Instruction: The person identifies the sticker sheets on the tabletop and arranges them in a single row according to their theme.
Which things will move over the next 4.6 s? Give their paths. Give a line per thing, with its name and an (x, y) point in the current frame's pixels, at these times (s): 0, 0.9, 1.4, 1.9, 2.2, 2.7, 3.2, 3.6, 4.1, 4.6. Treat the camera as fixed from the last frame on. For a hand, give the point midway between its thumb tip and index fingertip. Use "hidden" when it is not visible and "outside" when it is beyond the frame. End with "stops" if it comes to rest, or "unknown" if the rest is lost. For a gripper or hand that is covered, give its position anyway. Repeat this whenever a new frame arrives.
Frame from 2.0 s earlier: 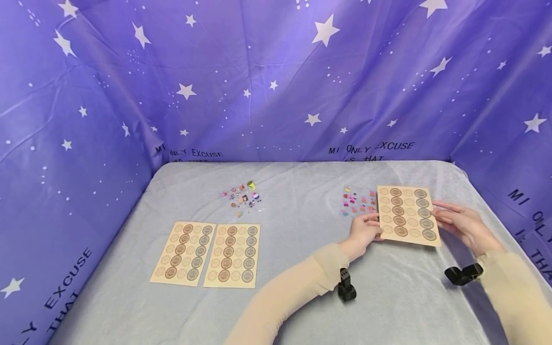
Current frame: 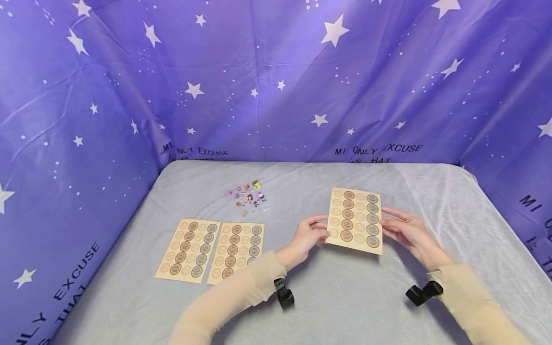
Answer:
tan sheet of round stickers: (354, 219) (332, 227) (323, 231) (312, 238) (307, 242) (300, 246) (293, 251) (291, 253) stops
left hand: (335, 226) (311, 235) (302, 239) (291, 247) (286, 250) (280, 255) (274, 259) (272, 261) (271, 264) (271, 265)
right hand: (388, 217) (363, 224) (354, 228) (343, 235) (337, 238) (330, 243) (323, 247) (321, 249) stops

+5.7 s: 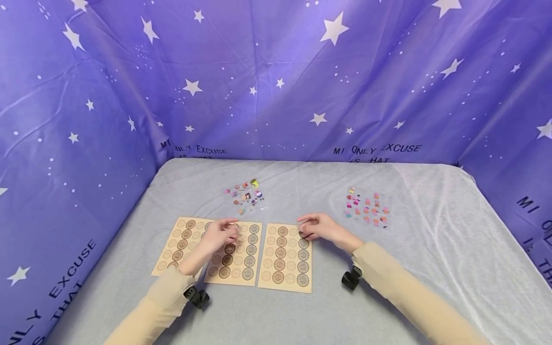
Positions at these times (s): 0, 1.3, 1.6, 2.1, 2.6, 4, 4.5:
left hand: (240, 226) (222, 202) (219, 198) (223, 194) (224, 194) (230, 194) (234, 191)
right hand: (304, 227) (270, 200) (267, 196) (266, 192) (264, 191) (268, 191) (275, 191)

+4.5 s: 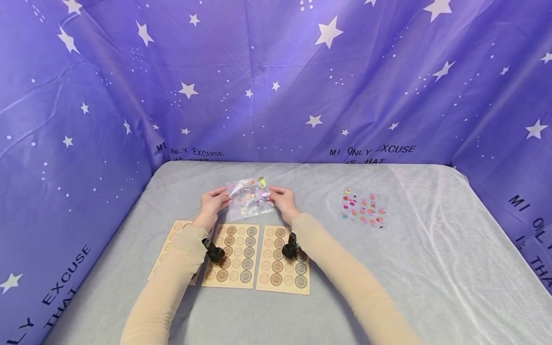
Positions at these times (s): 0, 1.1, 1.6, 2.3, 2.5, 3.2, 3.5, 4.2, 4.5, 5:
clear sheet of multicolored cartoon stickers: (250, 198) (264, 202) (274, 206) (289, 212) (294, 215) (310, 221) (318, 225) (334, 236) (337, 242) (340, 249)
left hand: (231, 193) (244, 196) (254, 200) (269, 206) (275, 206) (289, 210) (298, 213) (312, 223) (316, 228) (319, 235)
right hand: (272, 193) (288, 199) (299, 203) (317, 211) (323, 214) (339, 220) (349, 225) (363, 235) (370, 240) (373, 247)

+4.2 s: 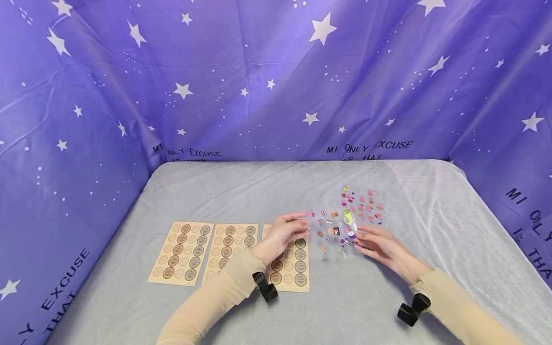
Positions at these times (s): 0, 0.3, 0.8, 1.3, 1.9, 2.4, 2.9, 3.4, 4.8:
clear sheet of multicolored cartoon stickers: (332, 234) (336, 239) (338, 247) (340, 250) (341, 254) stops
left hand: (310, 222) (314, 227) (317, 233) (319, 237) (320, 239) (315, 236) (321, 233) (327, 220) (343, 202)
right hand: (361, 232) (368, 237) (371, 244) (371, 248) (370, 250) (373, 250) (383, 238) (391, 225) (394, 207)

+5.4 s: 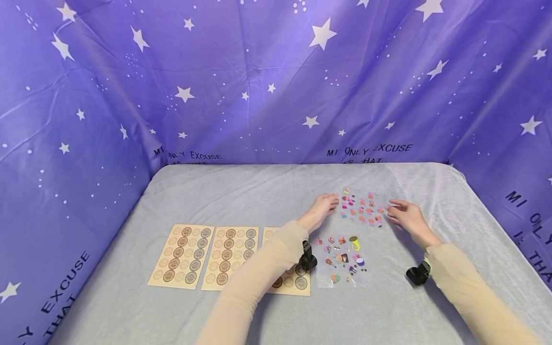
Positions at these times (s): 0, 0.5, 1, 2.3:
left hand: (343, 197) (344, 195) (345, 195) (349, 206)
right hand: (394, 204) (394, 204) (394, 208) (393, 216)

